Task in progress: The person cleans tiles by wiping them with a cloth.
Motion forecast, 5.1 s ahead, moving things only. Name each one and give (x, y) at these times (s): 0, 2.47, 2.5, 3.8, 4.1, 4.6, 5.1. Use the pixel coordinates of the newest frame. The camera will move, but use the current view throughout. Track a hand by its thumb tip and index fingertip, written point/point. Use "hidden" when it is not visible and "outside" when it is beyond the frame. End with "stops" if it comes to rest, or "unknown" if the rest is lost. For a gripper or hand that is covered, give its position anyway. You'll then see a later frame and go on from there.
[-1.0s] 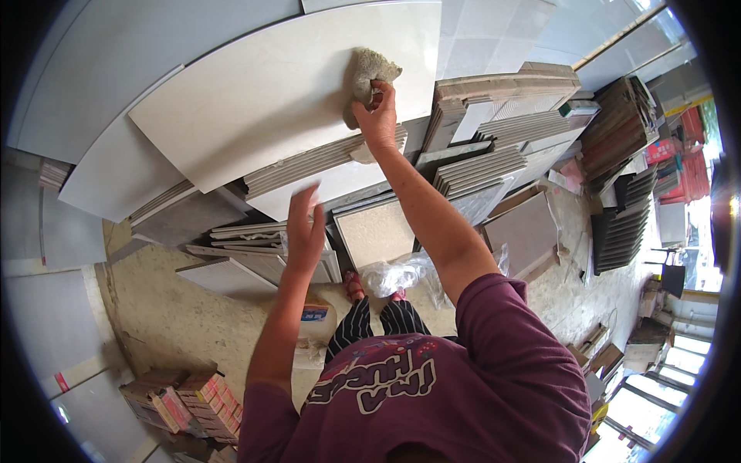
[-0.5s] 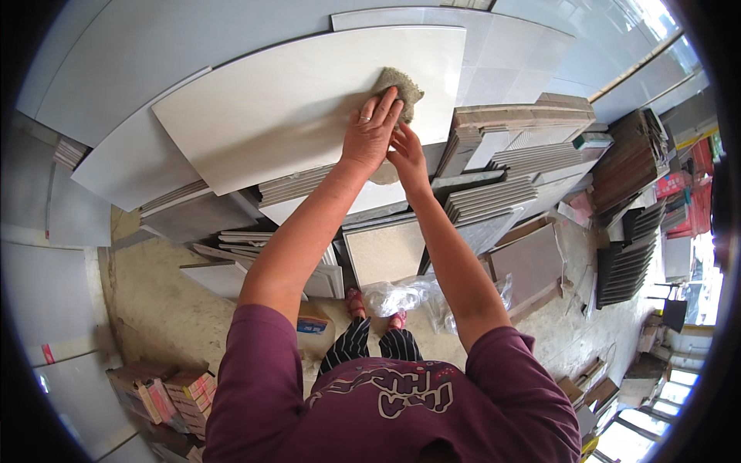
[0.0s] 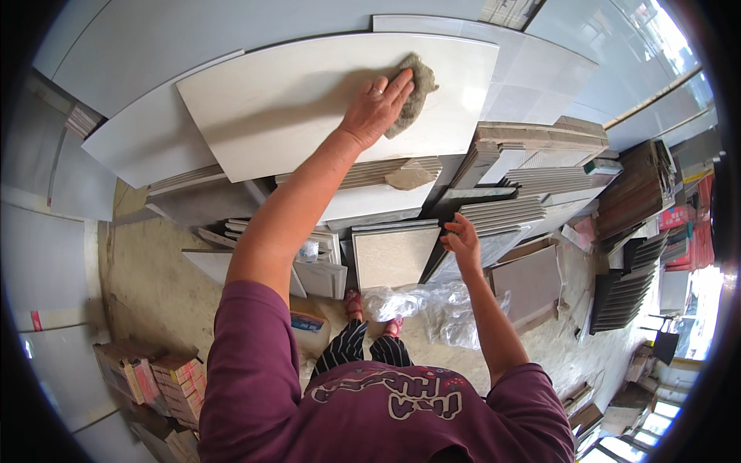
grey-brown cleaning cloth: (412, 93) (408, 124) (420, 127) (469, 144) (484, 198) (442, 317) (422, 316)
left hand: (387, 100)/(409, 83) (412, 140)/(394, 141) (419, 142)/(402, 141) (456, 136)/(468, 133) (478, 193)/(481, 184) (437, 310)/(442, 298) (388, 325)/(396, 308)
right hand: (451, 236)/(456, 215) (493, 306)/(497, 294) (494, 308)/(498, 296) (504, 334)/(507, 325) (506, 327)/(510, 315) (453, 310)/(446, 295) (451, 313)/(454, 298)

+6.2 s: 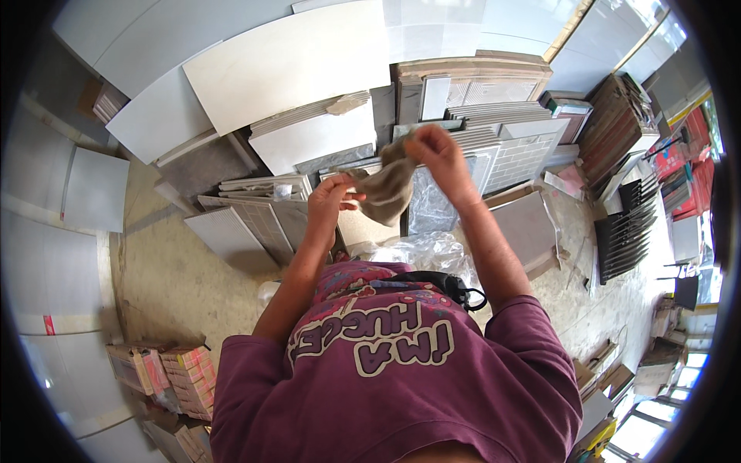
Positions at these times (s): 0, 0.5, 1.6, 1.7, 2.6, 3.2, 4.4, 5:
grey-brown cleaning cloth: (388, 185) (464, 160) (420, 167) (424, 140) (393, 175) (388, 195) (381, 199) (378, 180)
left hand: (345, 185)/(352, 178) (357, 193)/(364, 188) (372, 150)/(381, 152) (364, 118)/(381, 128) (339, 192)/(351, 193) (326, 201)/(335, 191) (342, 205)/(331, 207) (347, 174)/(373, 168)
right hand: (408, 146)/(411, 144) (484, 135)/(483, 133) (492, 122)/(487, 117) (495, 114)/(484, 102) (451, 173)/(455, 156) (440, 200)/(441, 191) (426, 194)/(428, 186) (400, 181)/(390, 184)

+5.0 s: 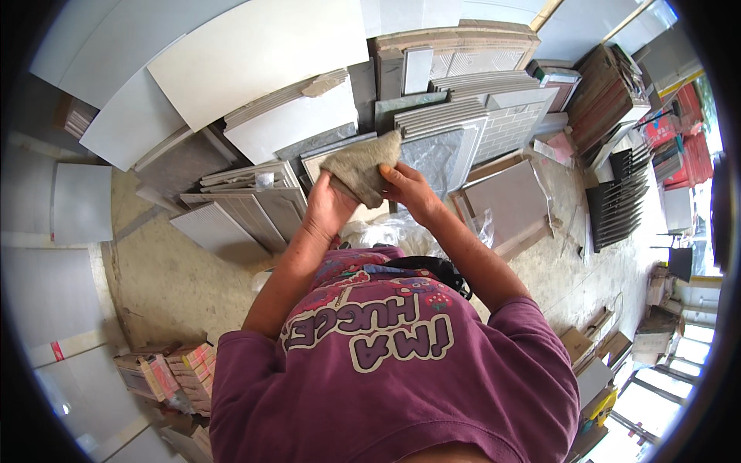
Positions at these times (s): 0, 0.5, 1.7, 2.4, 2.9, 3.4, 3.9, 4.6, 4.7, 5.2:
grey-brown cleaning cloth: (362, 166) (352, 169) (322, 157) (362, 160) (333, 142) (305, 59) (308, 13) (302, 3) (301, 5) (303, 16)
left hand: (328, 161)/(355, 153) (338, 182)/(342, 166) (295, 137)/(305, 132) (332, 181)/(336, 165) (289, 158)/(291, 149) (249, 64)/(248, 59) (254, 11)/(256, 8) (277, 28)/(273, 2) (282, 31)/(276, 4) (285, 48)/(281, 20)
right hand: (386, 166)/(375, 168) (363, 171)/(357, 153) (337, 163)/(334, 126) (366, 125)/(355, 128) (370, 114)/(367, 102) (361, 37)/(361, 32) outside outside outside (331, 16)/outside

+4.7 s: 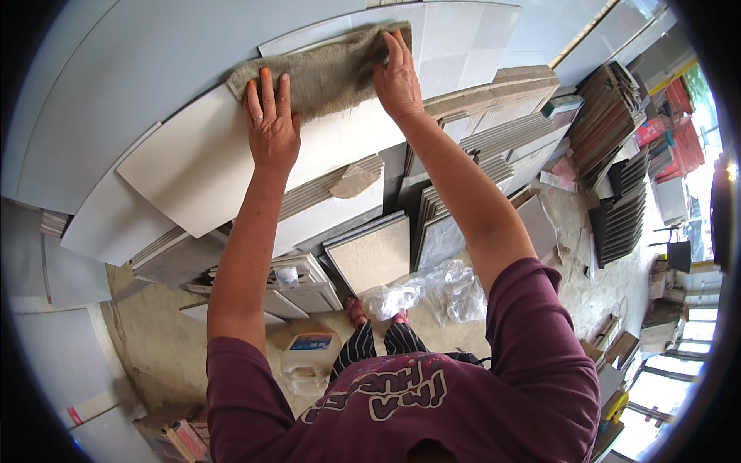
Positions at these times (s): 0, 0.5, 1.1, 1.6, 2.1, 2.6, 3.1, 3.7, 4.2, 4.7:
grey-brown cleaning cloth: (322, 74) (323, 89) (323, 137) (219, 134) (217, 182) (269, 182) (309, 173) (314, 171) (317, 166) (318, 163)
left hand: (297, 112)/(287, 74) (303, 134)/(295, 96) (304, 181)/(294, 147) (210, 166)/(180, 142) (225, 205)/(185, 202) (273, 201)/(238, 190) (298, 209)/(277, 192) (297, 208)/(277, 193) (297, 206)/(281, 193) (275, 191)/(265, 184)
right hand: (379, 64)/(384, 34) (360, 86)/(369, 52) (359, 137)/(365, 103) (280, 139)/(262, 110) (262, 180)/(242, 171) (308, 172)/(300, 167) (363, 162)/(348, 156) (368, 155)/(349, 150) (379, 187)/(369, 171) (406, 228)/(400, 213)

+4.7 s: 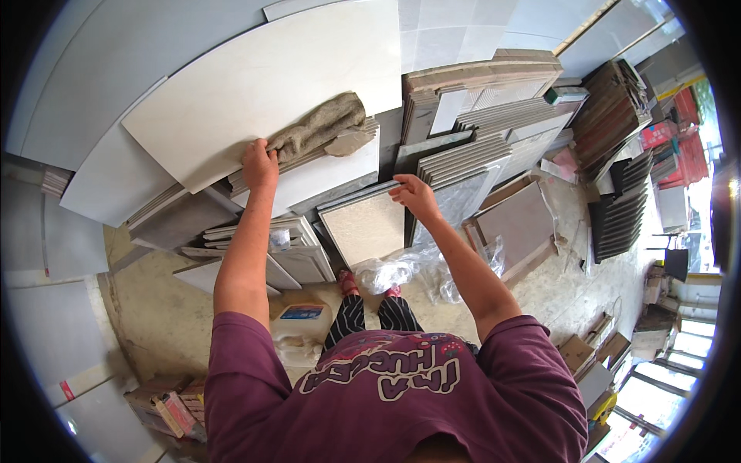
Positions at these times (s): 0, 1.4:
grey-brown cleaning cloth: (316, 126) (341, 69)
left hand: (273, 152)/(263, 144) (320, 93)/(322, 63)
right hand: (399, 191)/(394, 177) (378, 80)/(386, 50)

